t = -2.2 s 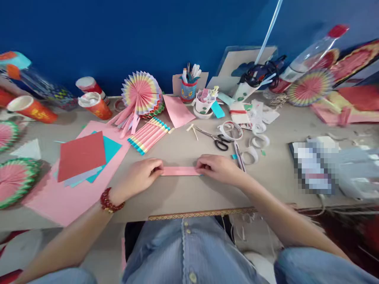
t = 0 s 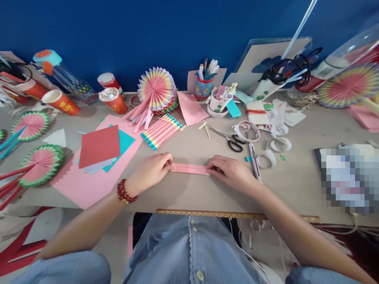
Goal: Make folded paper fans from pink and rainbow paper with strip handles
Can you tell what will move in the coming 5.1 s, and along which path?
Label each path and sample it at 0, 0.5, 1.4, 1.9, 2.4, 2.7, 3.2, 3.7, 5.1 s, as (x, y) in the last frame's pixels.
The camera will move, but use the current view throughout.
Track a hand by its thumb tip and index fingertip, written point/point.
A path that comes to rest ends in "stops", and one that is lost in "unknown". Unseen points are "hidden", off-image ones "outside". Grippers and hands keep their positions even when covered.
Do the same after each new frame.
left hand: (171, 165)/(170, 166) (170, 165)/(169, 168) (168, 174)/(184, 170) (162, 178)/(176, 170) (169, 173)/(173, 172) (174, 168)/(181, 163) (175, 168)/(180, 170) (172, 178)/(175, 180) (169, 170)/(169, 170)
right hand: (210, 169)/(209, 171) (209, 169)/(210, 172) (215, 175)/(202, 172) (226, 177)/(212, 173) (211, 171)/(208, 168) (211, 171)/(205, 163) (212, 170)/(208, 172) (214, 179)/(208, 181) (212, 172)/(213, 175)

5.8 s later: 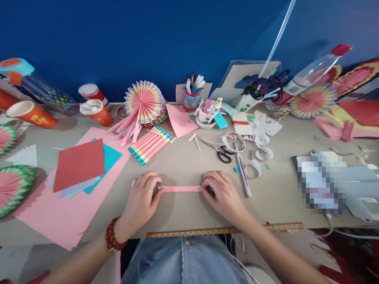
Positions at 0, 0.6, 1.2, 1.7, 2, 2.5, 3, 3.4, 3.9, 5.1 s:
pleated pink paper with rainbow edges: (181, 189) (180, 189) (182, 189) (182, 188) (182, 190) (182, 189) (180, 189) (185, 189) (182, 173) (179, 165)
left hand: (161, 187)/(162, 184) (161, 187)/(161, 182) (155, 193)/(183, 188) (158, 198)/(177, 188) (165, 205)/(177, 190) (166, 205)/(176, 188) (156, 207)/(165, 188) (170, 190)/(171, 189) (176, 172)/(175, 177) (152, 160)/(153, 167)
right hand: (204, 186)/(204, 190) (203, 187)/(202, 183) (205, 187)/(192, 187) (205, 188)/(193, 189) (195, 197)/(186, 191) (202, 197)/(193, 184) (201, 202)/(193, 186) (203, 188)/(195, 188) (188, 176)/(189, 172) (207, 162)/(214, 172)

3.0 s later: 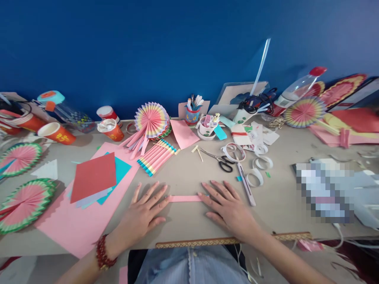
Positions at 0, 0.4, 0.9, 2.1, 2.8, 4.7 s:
pleated pink paper with rainbow edges: (185, 199) (189, 198) (187, 183) (184, 175) (194, 165) (200, 133)
pleated pink paper with rainbow edges: (157, 157) (157, 157) (157, 157) (157, 157) (159, 154) (172, 131)
left hand: (163, 217)/(171, 198) (176, 199)/(177, 198) (181, 182)/(180, 187) (160, 171)/(160, 178) (158, 159)/(159, 146) (169, 130)/(170, 126)
right hand: (206, 211)/(198, 195) (207, 197)/(199, 198) (192, 185)/(193, 182) (208, 172)/(215, 181) (208, 163)/(201, 161) (193, 153)/(190, 154)

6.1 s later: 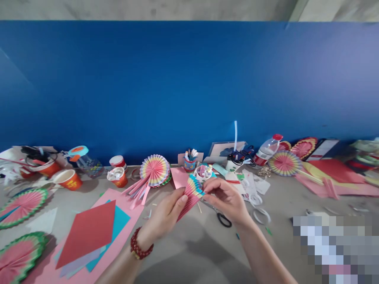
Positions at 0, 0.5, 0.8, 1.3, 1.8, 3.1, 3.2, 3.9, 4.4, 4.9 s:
pleated pink paper with rainbow edges: (191, 200) (185, 220) (186, 224) (190, 224) (192, 218) (191, 214) (192, 212) (192, 218) stops
pleated pink paper with rainbow edges: (188, 195) (186, 198) (186, 197) (187, 206) (187, 212) (188, 210) (189, 208) (188, 211) (188, 210) (187, 207)
left hand: (187, 195)/(191, 200) (189, 198)/(190, 201) (181, 196)/(183, 182) (186, 202)/(193, 192) (199, 221)/(196, 199) (196, 212)/(195, 200) (200, 220)/(194, 202) (191, 212)/(195, 202) (184, 210)/(193, 206) (178, 215)/(191, 203)
right hand: (204, 195)/(206, 193) (201, 199)/(203, 197) (203, 203)/(204, 200) (207, 198)/(208, 196) (205, 196)/(206, 194) (205, 194)/(204, 192) (208, 195)/(206, 191) (209, 193)/(207, 190) (209, 190)/(206, 190) (209, 190)/(206, 189)

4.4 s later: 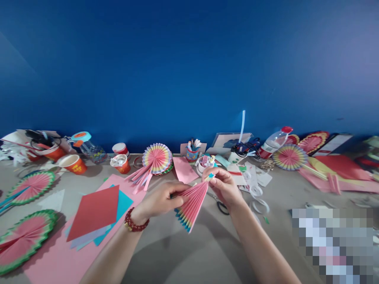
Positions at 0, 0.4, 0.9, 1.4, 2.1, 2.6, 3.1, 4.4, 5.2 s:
pleated pink paper with rainbow edges: (194, 205) (194, 203) (193, 203) (197, 202) (198, 202) (198, 200) (198, 200) (199, 185) (196, 187)
pleated pink paper with rainbow edges: (189, 196) (189, 194) (190, 187) (192, 193) (192, 195) (193, 194) (194, 195) (197, 184) (194, 184)
left hand: (185, 197)/(194, 194) (179, 201)/(192, 191) (176, 194)/(190, 190) (189, 195)/(198, 196) (189, 199)/(200, 189) (191, 199)/(201, 186) (195, 192)/(200, 195) (201, 195)/(199, 197) (193, 194)/(196, 199)
right hand: (211, 179)/(208, 178) (212, 178)/(209, 178) (210, 177)/(208, 177) (212, 175)/(211, 175) (210, 171)/(208, 172) (210, 168)/(209, 171) (210, 170)/(209, 171) (211, 171)/(209, 171) (201, 193)/(196, 180)

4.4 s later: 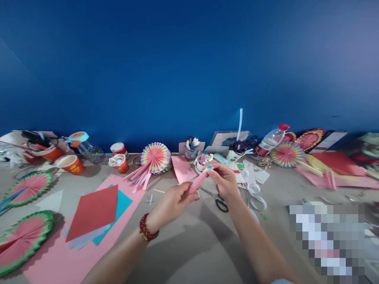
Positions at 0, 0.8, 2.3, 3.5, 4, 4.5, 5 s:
pleated pink paper with rainbow edges: (197, 183) (194, 185) (202, 180) (183, 202) (182, 208) (181, 209) (184, 205)
pleated pink paper with rainbow edges: (195, 182) (192, 182) (200, 179) (182, 200) (181, 208) (180, 207) (183, 203)
left hand: (199, 193)/(198, 195) (190, 192)/(194, 198) (191, 188)/(187, 201) (184, 206)/(183, 206) (185, 206)/(186, 212) (184, 205)/(185, 210) (183, 203)/(185, 204)
right hand: (208, 170)/(207, 169) (198, 191)/(194, 178) (214, 172)/(215, 174) (188, 196)/(192, 197) (194, 194)/(194, 193) (187, 203)/(186, 203) (187, 201)/(188, 203)

